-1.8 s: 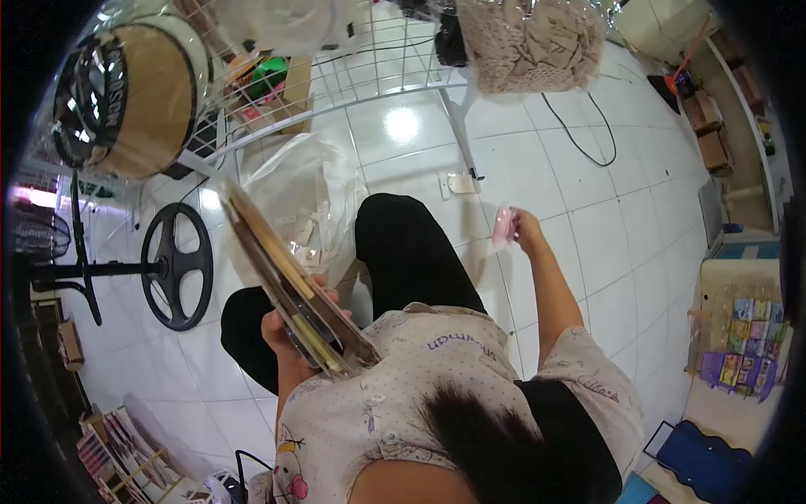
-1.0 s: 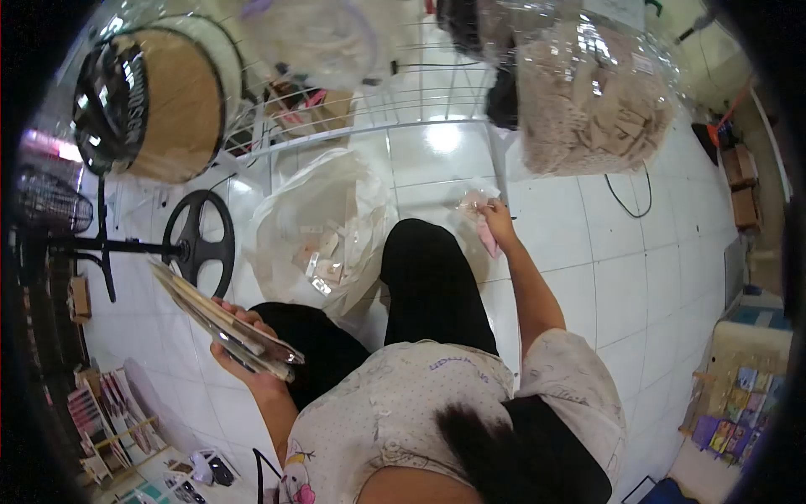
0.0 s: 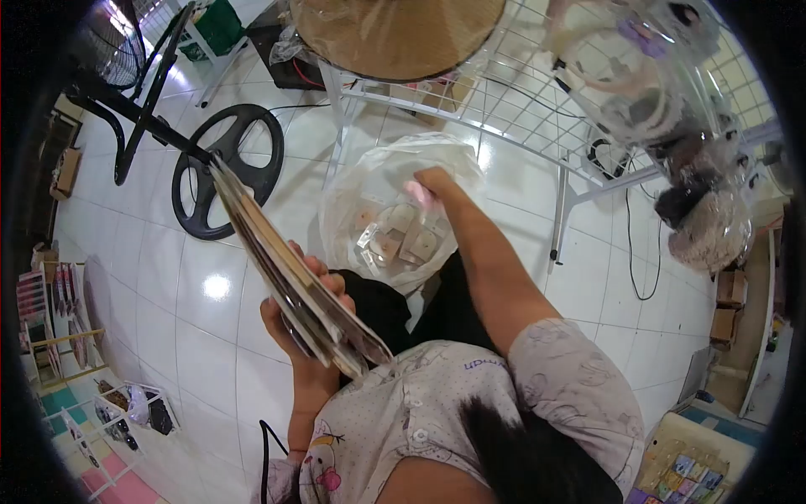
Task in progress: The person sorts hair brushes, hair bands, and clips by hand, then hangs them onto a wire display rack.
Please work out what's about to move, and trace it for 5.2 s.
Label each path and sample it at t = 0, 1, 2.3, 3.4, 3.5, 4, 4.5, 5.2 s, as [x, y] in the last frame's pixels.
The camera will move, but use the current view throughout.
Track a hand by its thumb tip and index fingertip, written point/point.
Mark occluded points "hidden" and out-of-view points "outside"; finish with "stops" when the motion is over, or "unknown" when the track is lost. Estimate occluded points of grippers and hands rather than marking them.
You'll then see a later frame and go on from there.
pink item in clear packet: [419, 193] [438, 203] [490, 292] hidden hidden hidden hidden hidden
left hand: [264, 302]/[289, 242] [232, 301]/[258, 273] [255, 305]/[274, 259] [259, 258]/[289, 235] [263, 258]/[295, 237] [277, 232]/[300, 233] [275, 237]/[302, 224] [323, 258]/[359, 225]
right hand: [412, 180]/[423, 189] [434, 175]/[440, 178] [486, 299]/[499, 285] unknown

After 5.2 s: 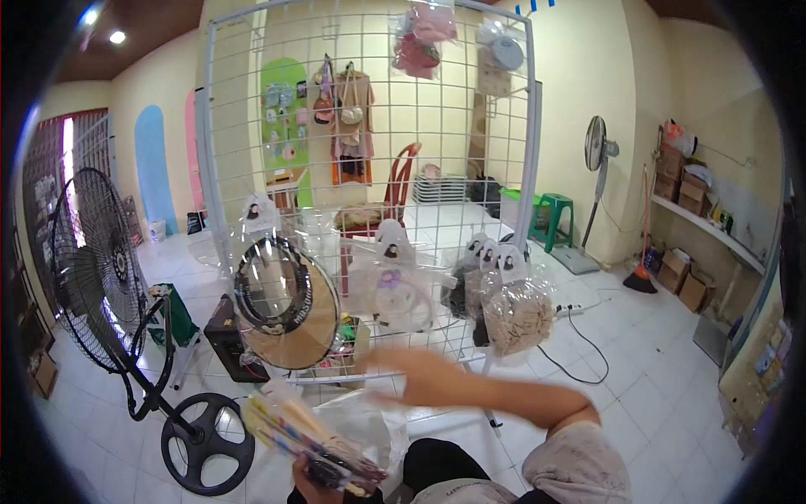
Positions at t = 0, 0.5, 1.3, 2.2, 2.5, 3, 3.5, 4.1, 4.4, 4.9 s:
packaged yellow comb: [302, 426] [482, 245] [544, 154] [490, 160] stops
packaged yellow comb: hidden hidden hidden hidden hidden [446, 279] [535, 217] [544, 164] [540, 140] [510, 148]
scissors on yellow card: hidden hidden hidden [301, 434] [311, 437] [313, 434] [317, 431] [323, 433] stops
scissors on yellow card: hidden hidden hidden [326, 415] [330, 415] [331, 420] [349, 407] stops
left hand: [296, 457]/[311, 441] [312, 458]/[327, 430] [303, 452]/[315, 433] [321, 446]/[327, 431] [325, 445]/[333, 428] [325, 443]/[331, 423] [339, 440]/[337, 423] stops
right hand: [375, 382]/[367, 351] [485, 262]/[491, 251] [551, 138]/[542, 146] [419, 317]/[421, 299] [353, 423]/[359, 426] [472, 276]/[471, 267] [521, 225]/[550, 199] [533, 173]/[559, 147] [528, 146]/[558, 123] [497, 161]/[523, 140]

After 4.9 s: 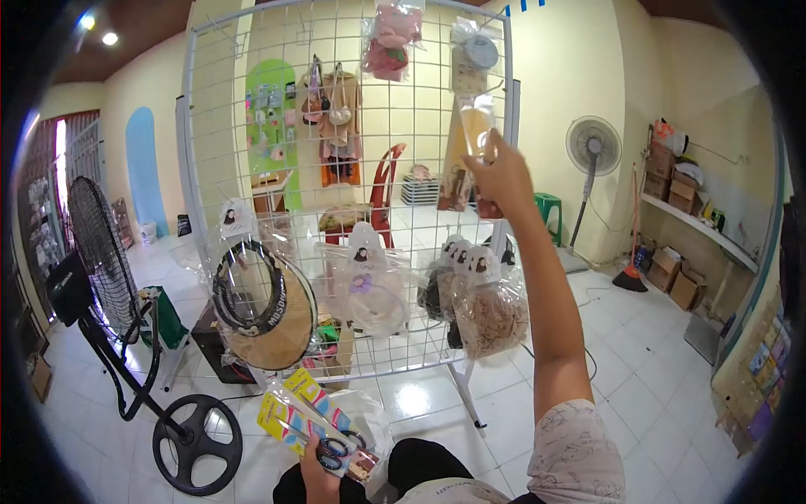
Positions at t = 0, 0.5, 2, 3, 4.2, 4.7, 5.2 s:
packaged yellow comb: [480, 149] [461, 157] [461, 157] [461, 157] hidden hidden hidden
packaged brown comb: [360, 464] [370, 470] [510, 159] [482, 160] [465, 156] stops
scissors on yellow card: [302, 431] [308, 432] [308, 429] [317, 422] [242, 163] [205, 52] [200, 69]
scissors on yellow card: [324, 407] [317, 395] [312, 407] [323, 404] [204, 156] [172, 83] [170, 106]
left hand: [313, 436]/[316, 422] [322, 440]/[322, 424] [317, 435]/[315, 420] [325, 428]/[325, 414] [244, 325]/[244, 302] [238, 355]/[241, 347] [234, 358]/[238, 351]
right hand: [466, 162]/[495, 140] [330, 424]/[337, 416] [531, 145]/[524, 121] [503, 141]/[498, 129] [249, 215]/[268, 175] [195, 76]/[234, 54] [188, 91]/[226, 66]

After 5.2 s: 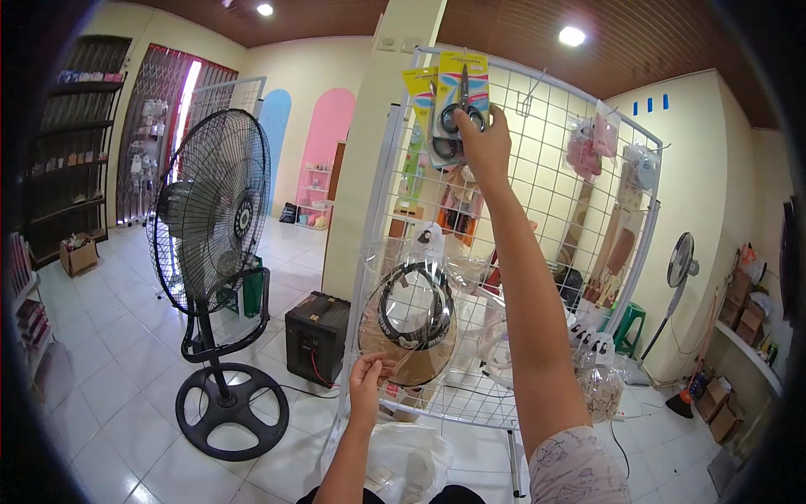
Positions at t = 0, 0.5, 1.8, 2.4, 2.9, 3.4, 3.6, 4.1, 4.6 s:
scissors on yellow card: [462, 98] [453, 125] hidden hidden hidden hidden hidden hidden hidden
scissors on yellow card: [424, 113] [422, 174] [463, 127] hidden hidden hidden hidden hidden hidden
left hand: [377, 361]/[383, 356] [372, 363]/[378, 359] [361, 365]/[364, 361] [356, 444]/[356, 432] [330, 486]/[350, 463] [335, 486]/[340, 460] [330, 482]/[327, 459] [324, 486]/[320, 471] [315, 488]/[315, 478]
right hand: [457, 114]/[484, 110] [428, 183]/[442, 188] [471, 129]/[471, 137] [395, 468]/[396, 459] [367, 474]/[372, 468] [374, 484]/[381, 471] [373, 481]/[380, 468] [370, 501]/[375, 493] outside/[369, 503]

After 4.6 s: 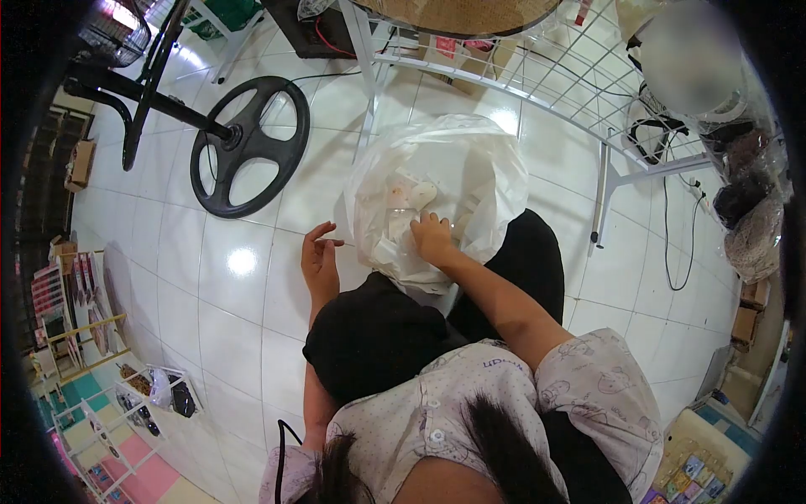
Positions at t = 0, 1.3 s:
right hand: [420, 239]/[419, 226] [437, 245]/[436, 234]

